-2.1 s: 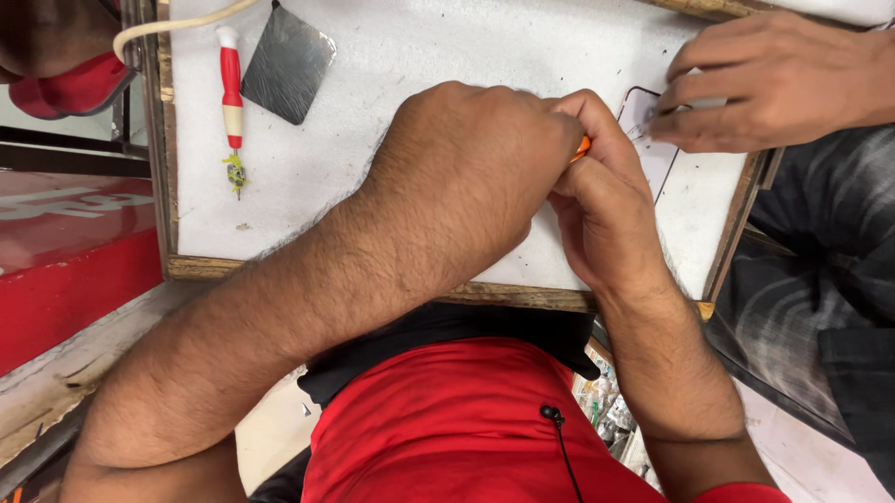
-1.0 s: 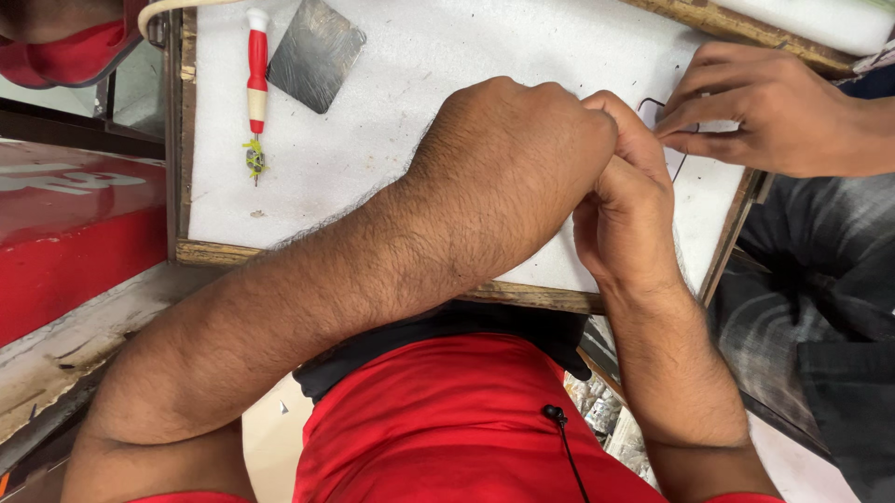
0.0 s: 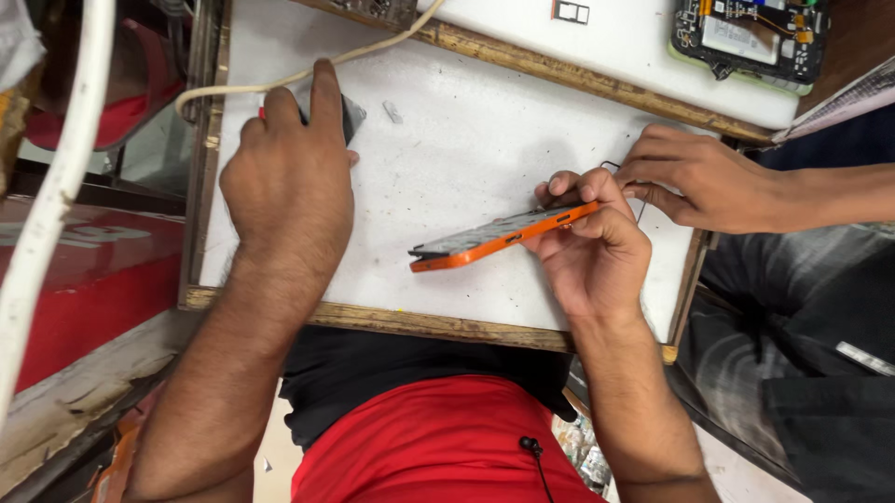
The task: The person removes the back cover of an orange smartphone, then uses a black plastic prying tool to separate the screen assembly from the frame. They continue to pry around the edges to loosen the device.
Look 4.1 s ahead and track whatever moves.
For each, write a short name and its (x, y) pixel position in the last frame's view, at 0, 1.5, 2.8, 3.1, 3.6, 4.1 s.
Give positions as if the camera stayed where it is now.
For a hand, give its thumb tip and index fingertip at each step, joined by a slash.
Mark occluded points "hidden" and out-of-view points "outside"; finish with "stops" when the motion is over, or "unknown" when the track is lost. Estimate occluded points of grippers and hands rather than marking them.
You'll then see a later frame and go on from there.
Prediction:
orange smartphone: (505, 236) (487, 214) (488, 207) stops
thin black prying card: (333, 115) (551, 242) (543, 235) (535, 243) stops
left hand: (351, 155)/(320, 72) (522, 236)/(532, 222) (515, 236)/(520, 226) (512, 231)/(523, 212) (517, 238)/(519, 239) (509, 233)/(511, 236)
right hand: (581, 226)/(591, 203) (568, 214)/(574, 195) (568, 207)/(575, 193) (570, 211)/(577, 192) (568, 212)/(575, 195) (567, 210)/(575, 200)

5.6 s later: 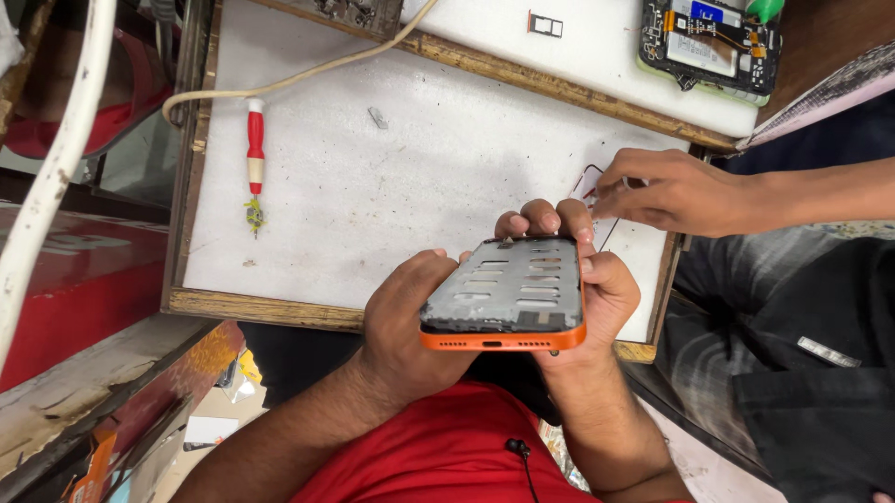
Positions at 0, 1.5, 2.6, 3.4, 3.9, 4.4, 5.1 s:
orange smartphone: (509, 291) (467, 302) (431, 199) (431, 199) (431, 199) (431, 199) (445, 203)
thin black prying card: hidden hidden (454, 213) (454, 217) (458, 232) (473, 227) (473, 227)
left hand: (501, 305)/(483, 270) (469, 280)/(464, 250) (448, 240)/(430, 244) (446, 246)/(426, 247) (453, 249)/(434, 248) (400, 222)/(404, 190) (437, 188)/(447, 105)
right hand: (577, 269)/(584, 251) (552, 279)/(563, 255) (501, 259)/(514, 201) (485, 271)/(496, 211) (488, 267)/(500, 224) (569, 247)/(546, 243) (478, 268)/(511, 223)

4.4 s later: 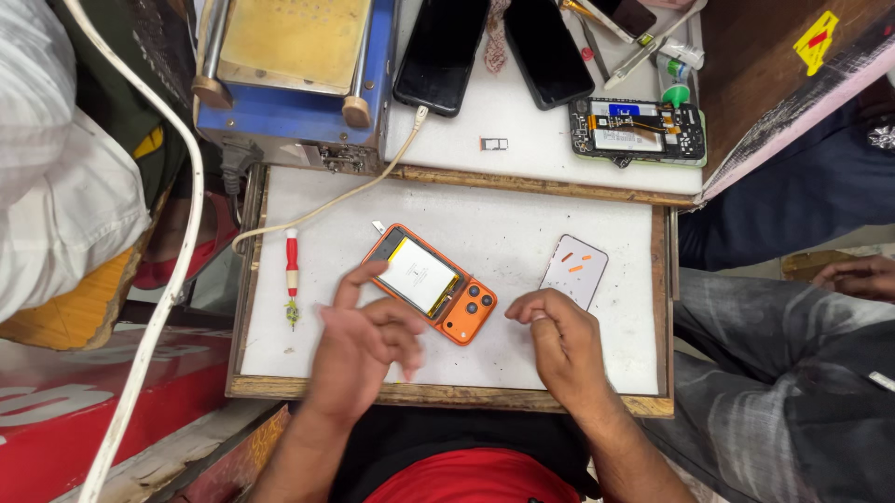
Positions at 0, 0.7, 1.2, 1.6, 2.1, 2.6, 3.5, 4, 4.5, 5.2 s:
orange smartphone: (429, 284) (437, 287) (465, 294) (508, 331) (512, 334) (508, 353) (464, 289) stops
thin black prying card: (447, 299) (447, 299) (489, 293) (503, 325) (474, 352) (455, 367) (484, 325) (477, 322) (477, 314) (463, 295)
left hand: (392, 303)/(398, 280) (421, 276)/(420, 219) (445, 314)/(448, 306) (468, 342)/(464, 316) (484, 339)/(489, 332) (476, 359)/(474, 347) (475, 332)/(479, 305) (477, 323)/(475, 303) (475, 323)/(471, 305) (469, 309)/(460, 295)
right hand: (539, 312)/(518, 311) (468, 337)/(481, 297) (548, 279)/(570, 214) (581, 285)/(523, 249) (555, 368)/(517, 314) (542, 393)/(516, 347) (525, 307)/(515, 272) (507, 299)/(509, 275) (502, 295)/(517, 278) (503, 288)/(500, 251)

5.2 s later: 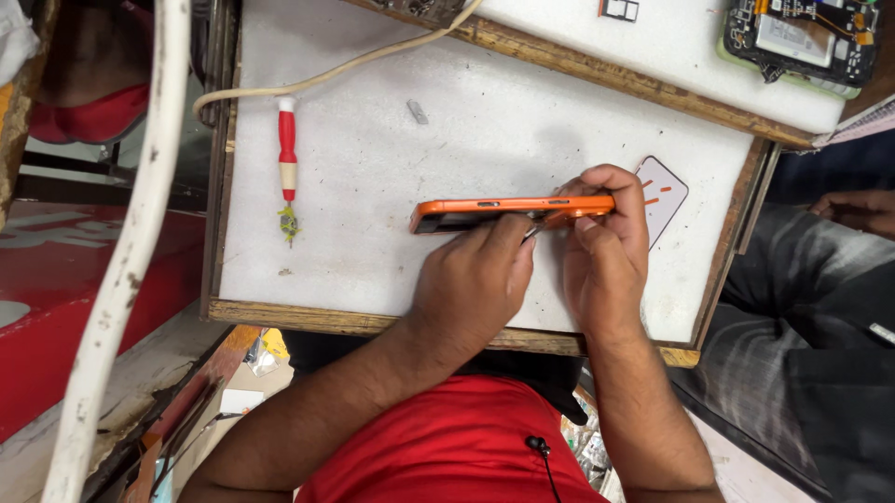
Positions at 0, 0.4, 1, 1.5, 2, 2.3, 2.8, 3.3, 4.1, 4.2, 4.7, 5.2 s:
orange smartphone: (512, 212) (510, 212) (514, 210) (513, 211) (511, 214) (513, 209) (501, 195) stops
left hand: (530, 249)/(523, 230) (529, 244)/(524, 226) (528, 241)/(525, 221) (527, 241)/(525, 224) (532, 251)/(533, 238) (527, 249)/(534, 235) (534, 234)/(531, 229) (529, 231)/(536, 217) (526, 220)/(533, 208) (524, 221)/(533, 207) (526, 218)/(537, 204) (526, 217)/(537, 201)
right hand: (579, 227)/(587, 177) (578, 219)/(582, 186) (576, 219)/(583, 191) (579, 217)/(590, 190) (578, 218)/(599, 193) (582, 214)/(600, 193) (609, 187)/(567, 178) stops

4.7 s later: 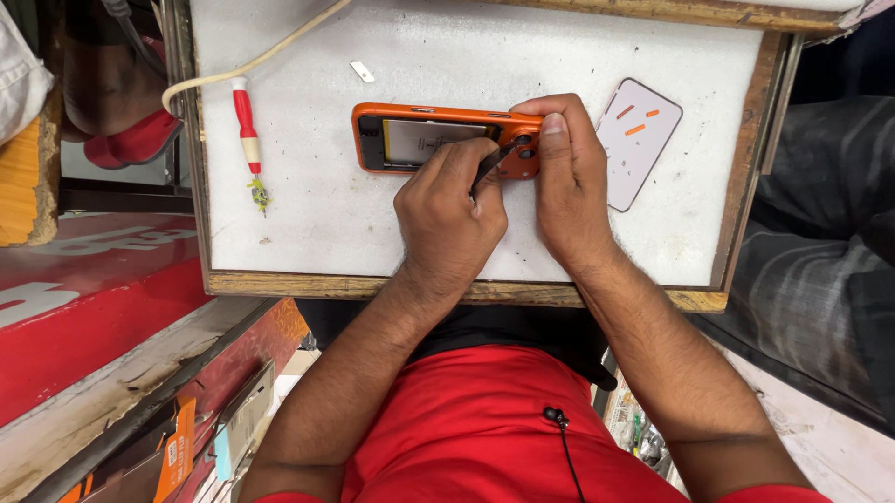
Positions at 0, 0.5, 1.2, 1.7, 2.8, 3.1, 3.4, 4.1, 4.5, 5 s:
thin black prying card: (488, 165) (493, 162) (497, 158) (497, 156) (500, 153) (505, 147) (500, 146) (503, 159) (536, 152) (546, 153)
left hand: (485, 162)/(489, 144) (485, 161)/(489, 140) (485, 157)/(492, 136) (485, 155)/(492, 133) (488, 146)/(495, 123) (484, 149)/(495, 116) (484, 164)/(496, 124) (493, 172)/(500, 140) (506, 166)/(510, 143) (507, 164)/(509, 149)
right hand: (554, 119)/(518, 120) (556, 119)/(519, 120) (552, 119)/(517, 121) (550, 120)/(518, 121) (545, 125)/(514, 122) (539, 132)/(508, 125) (507, 165)/(509, 126) (484, 174)/(515, 130) (472, 181)/(512, 132) (477, 185)/(508, 144)

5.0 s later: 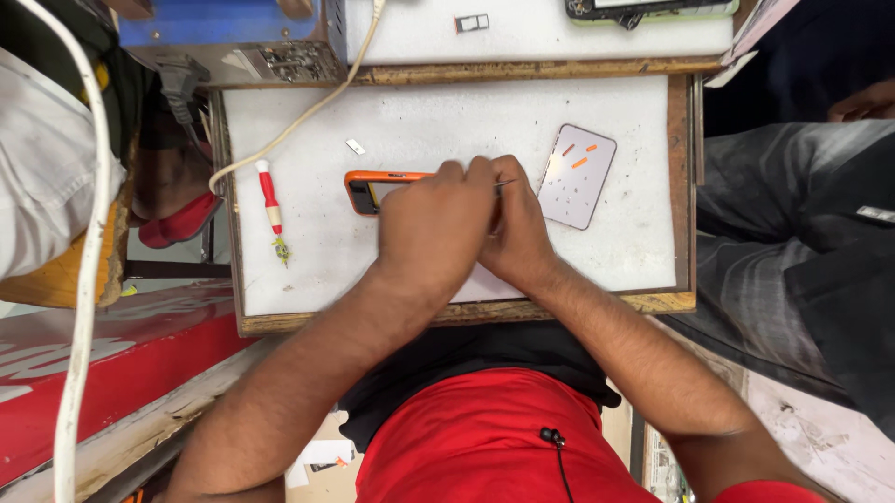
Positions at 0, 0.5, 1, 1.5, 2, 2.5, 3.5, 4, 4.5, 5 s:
orange smartphone: (420, 193) (453, 150) (459, 186) (467, 206) (458, 188) (467, 195) (488, 211) (482, 209) (490, 212) (474, 230)
thin black prying card: (499, 186) (414, 147) (395, 108) (426, 162) (400, 166) (406, 169) (439, 210) (441, 203) (446, 194) (434, 213)
left hand: (470, 197)/(469, 186) (420, 153)/(405, 142) (419, 124)/(412, 104) (445, 171)/(432, 160) (418, 159)/(407, 154) (421, 171)/(412, 160) (435, 220)/(428, 182) (434, 207)/(425, 173) (425, 201)/(435, 165) (422, 216)/(428, 187)
right hand: (453, 219)/(474, 184) (461, 159)/(449, 96) (507, 100)/(491, 68) (533, 142)/(512, 122) (530, 160)/(505, 123) (536, 161)/(510, 145) (557, 187)/(529, 170) (548, 201)/(526, 178) (550, 215)/(538, 190) (511, 212)/(480, 198)

